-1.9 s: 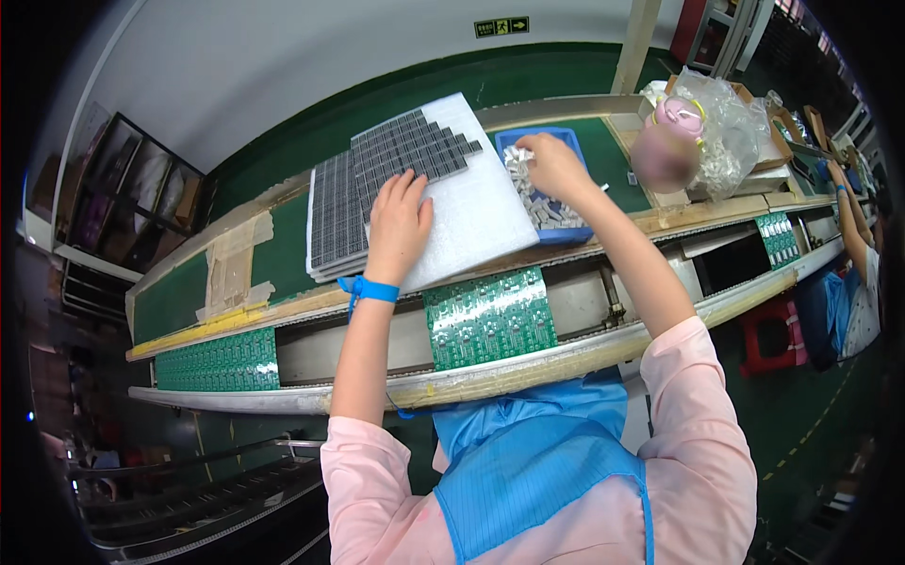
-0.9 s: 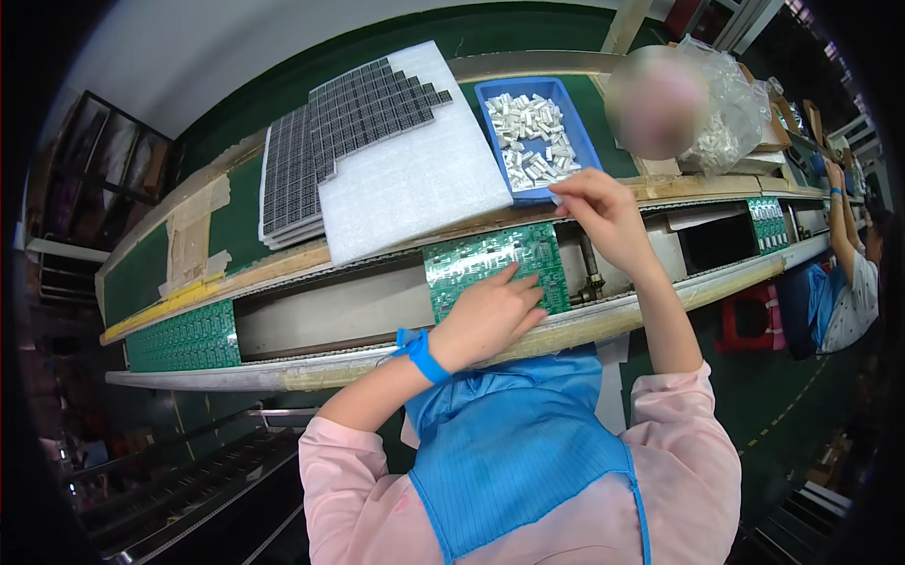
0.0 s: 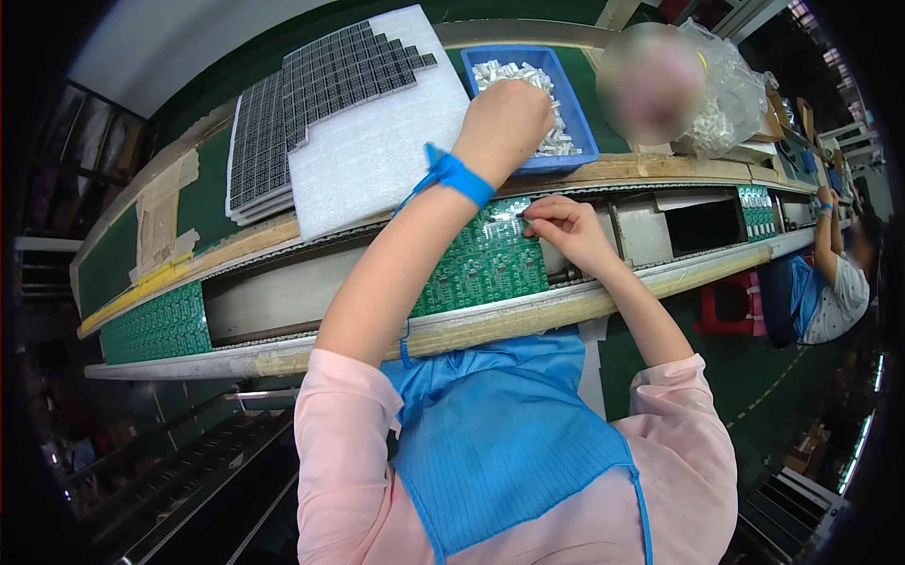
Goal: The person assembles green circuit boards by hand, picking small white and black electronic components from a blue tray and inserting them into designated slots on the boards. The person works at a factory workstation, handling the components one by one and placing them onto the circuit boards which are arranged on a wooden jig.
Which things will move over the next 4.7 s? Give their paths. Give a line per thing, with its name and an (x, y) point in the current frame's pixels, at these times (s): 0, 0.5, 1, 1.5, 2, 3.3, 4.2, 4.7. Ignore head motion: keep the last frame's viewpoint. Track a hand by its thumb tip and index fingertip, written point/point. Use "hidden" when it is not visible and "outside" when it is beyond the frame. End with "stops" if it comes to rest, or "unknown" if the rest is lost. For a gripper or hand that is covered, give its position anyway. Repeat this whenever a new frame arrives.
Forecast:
small white component: (526, 216) (507, 222) (508, 227) (508, 226) (500, 229) stops
small white component: hidden hidden hidden hidden hidden (519, 102) (518, 267) (529, 271)
left hand: (543, 119)/(531, 119) (469, 243)/(476, 227) (471, 243)/(475, 224) (475, 252)/(482, 239) (469, 245)/(472, 228) (462, 252)/(465, 241) (443, 266)/(437, 254) (218, 301)/(210, 312)
right hand: (530, 224)/(522, 216) (513, 233)/(504, 203) (514, 235)/(511, 215) (514, 234)/(513, 210) (505, 240)/(498, 212) (524, 107)/(525, 103) (522, 278)/(515, 260) (527, 280)/(517, 264)

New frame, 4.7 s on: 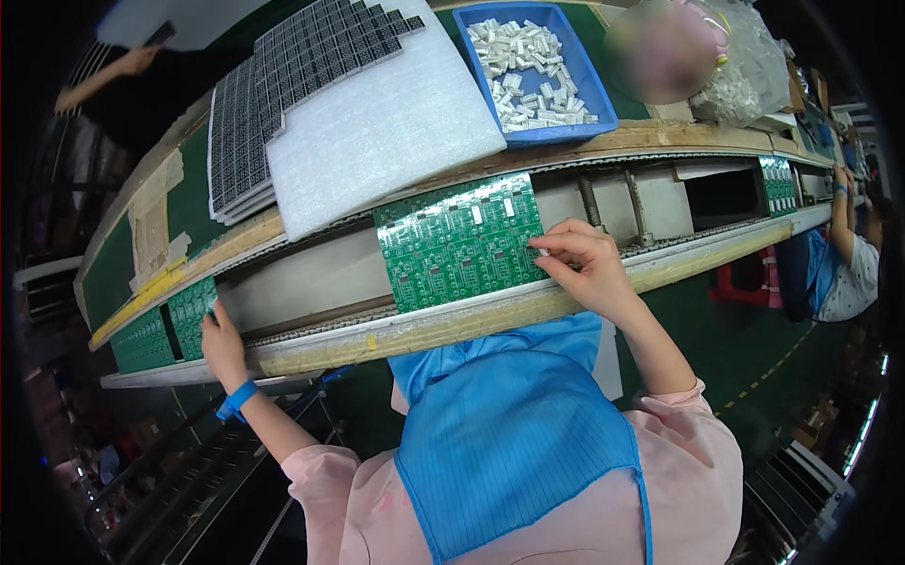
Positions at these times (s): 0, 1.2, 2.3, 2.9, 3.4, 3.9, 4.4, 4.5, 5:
green circuit board panel: (195, 319) (318, 281) stops
small white component: (542, 251) (533, 257) (522, 263) stops
left hand: (219, 300)/(213, 311) (543, 64)/(549, 58) (495, 275)/(500, 261) (482, 285)/(485, 276) (481, 286)/(486, 275) (540, 176)/(547, 142) (533, 79)/(538, 76) (536, 78)/(540, 77) (541, 69)/(549, 62)
right hand: (540, 260)/(528, 243) (543, 263)/(528, 228) (548, 154)/(552, 145) (515, 85)/(511, 68) (520, 86)/(529, 79) (548, 70)/(552, 60) (482, 221)/(475, 212) (475, 217)/(467, 207) (469, 207)/(458, 201)

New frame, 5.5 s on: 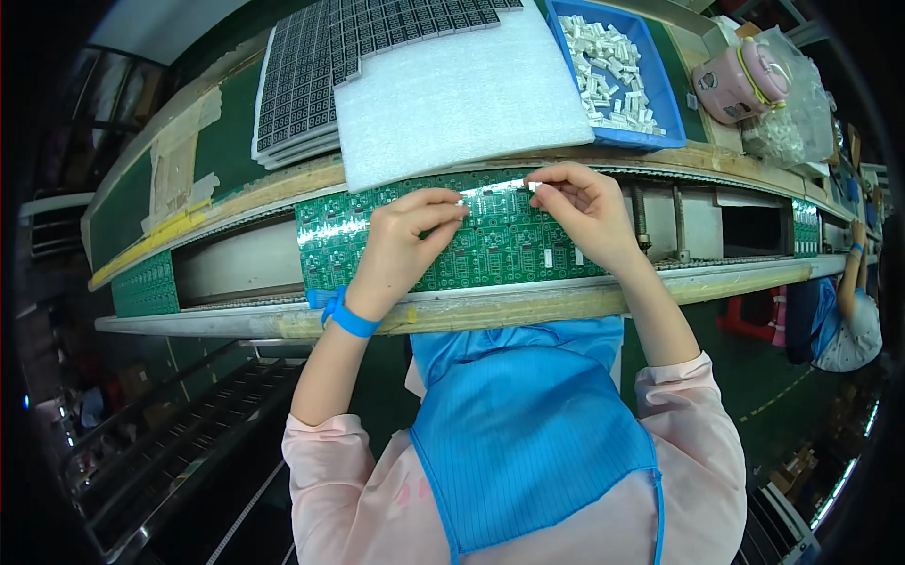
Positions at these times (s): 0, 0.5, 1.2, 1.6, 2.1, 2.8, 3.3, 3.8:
small white component: (533, 185) (550, 174) (543, 178) (511, 217) (517, 201) (522, 198) (523, 199) (515, 202)
small white component: hidden hidden hidden (504, 221) (482, 239) (479, 257) stops
left hand: (457, 223)/(463, 206) (466, 221)/(469, 212) (458, 229)/(470, 213) (496, 240)/(496, 202) (486, 261)/(482, 249) (468, 259)/(472, 241) (469, 267)/(472, 250) (480, 268)/(478, 251)
right hand: (538, 191)/(527, 178) (552, 180)/(541, 165) (545, 186)/(534, 172) (518, 228)/(506, 209) (525, 212)/(520, 197) (531, 208)/(526, 196) (535, 209)/(528, 200) (526, 213)/(518, 205)

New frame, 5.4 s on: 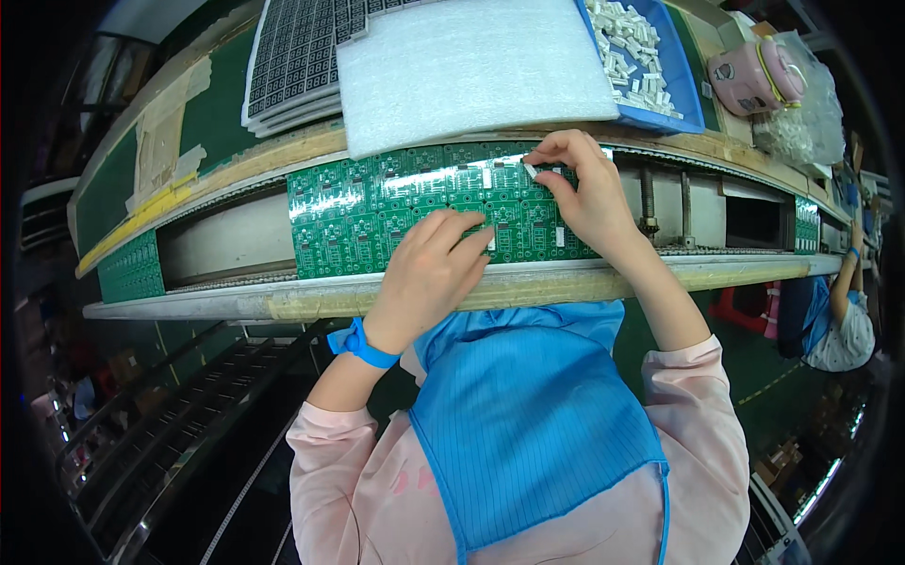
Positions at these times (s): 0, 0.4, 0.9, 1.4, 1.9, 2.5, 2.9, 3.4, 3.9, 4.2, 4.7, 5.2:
green circuit board panel: (532, 202) (532, 202) (577, 202) stops
green circuit board panel: (366, 213) (365, 216) (411, 210) stops
small white component: (530, 169) (527, 175) (576, 176) (586, 172) (584, 170) (584, 170) (577, 177) stops
small white component: (491, 242) (547, 238) stops
small white component: hidden hidden hidden hidden hidden hidden hidden hidden (488, 174) (488, 174) (508, 176) (510, 179)
small white component: hidden hidden hidden hidden hidden hidden hidden hidden hidden (647, 58) (623, 217) (608, 231)
left hand: (477, 261)/(484, 235) (426, 248)/(414, 201) (477, 244)/(471, 199) (650, 54)/(652, 49) (640, 57)/(646, 54) (633, 57)/(640, 54) (628, 56)/(635, 55) (559, 174)/(571, 162) (479, 189)/(484, 166) (479, 194)/(481, 180) (495, 196)/(499, 184) (502, 199)/(501, 183)
right hand: (541, 174)/(538, 148) (544, 183)/(531, 164) (584, 187)/(577, 164) (593, 174)/(617, 157) (592, 172)/(621, 159) (591, 174)/(622, 163) (587, 184)/(600, 165) (652, 91)/(657, 74) (613, 82)/(613, 73) (651, 63)/(646, 53) (621, 225)/(614, 200) (612, 242)/(603, 230)

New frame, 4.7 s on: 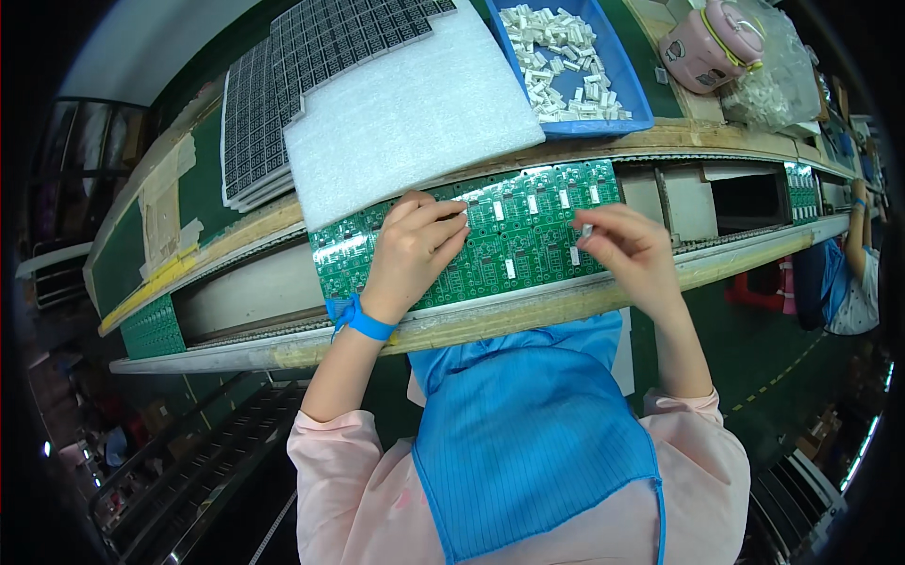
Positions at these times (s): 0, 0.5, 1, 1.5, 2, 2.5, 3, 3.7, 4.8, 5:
small white component: (585, 232) (573, 248) (566, 245) (559, 245) (558, 241) (555, 251) (549, 255) (544, 258) (537, 258) (537, 258)
small white component: hidden hidden hidden hidden hidden (482, 252) (490, 265) (479, 276) (472, 274) (471, 275)
left hand: (461, 232)/(461, 221) (465, 235)/(461, 220) (560, 77)/(559, 76) (575, 61)/(574, 67) (599, 99)/(605, 90) (478, 271)/(480, 256) (488, 276)/(485, 259) (471, 288)/(472, 277) stops
right hand: (586, 240)/(573, 217) (580, 259)/(567, 248) (580, 246)/(560, 238) (580, 259)/(558, 251) (566, 262)/(553, 248) (566, 260)/(554, 225) (560, 265)/(545, 242) (553, 273)/(551, 255) (613, 242)/(615, 226) (612, 241)/(611, 225)

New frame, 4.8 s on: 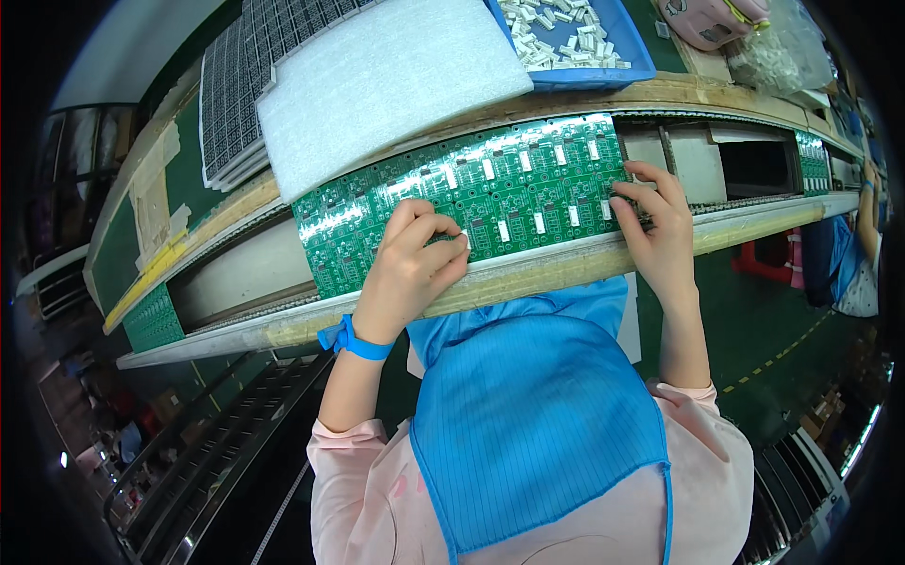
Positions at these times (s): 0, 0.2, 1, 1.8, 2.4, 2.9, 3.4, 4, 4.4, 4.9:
small black component: hidden hidden hidden hidden (376, 84) (547, 196) (547, 197) (548, 200) (546, 198) (535, 201)
small black component: hidden hidden hidden hidden hidden (610, 151) (594, 150) (597, 153) (594, 154) (592, 148)
left hand: (461, 255)/(460, 245) (459, 256)/(461, 245) (287, 78)/(266, 63) (283, 59)/(278, 77) (395, 91)/(366, 68) (546, 212)/(541, 184) (549, 215)/(535, 187) (549, 218)/(538, 189) (550, 220)/(534, 187) (527, 225)/(527, 205)
right hand: (616, 202)/(617, 185) (615, 201)/(614, 184) (397, 38)/(392, 18) (399, 1)/outside outside (627, 163)/(619, 144) (606, 166)/(602, 147) (605, 167)/(602, 153) (593, 180)/(596, 154) (547, 219)/(548, 201)

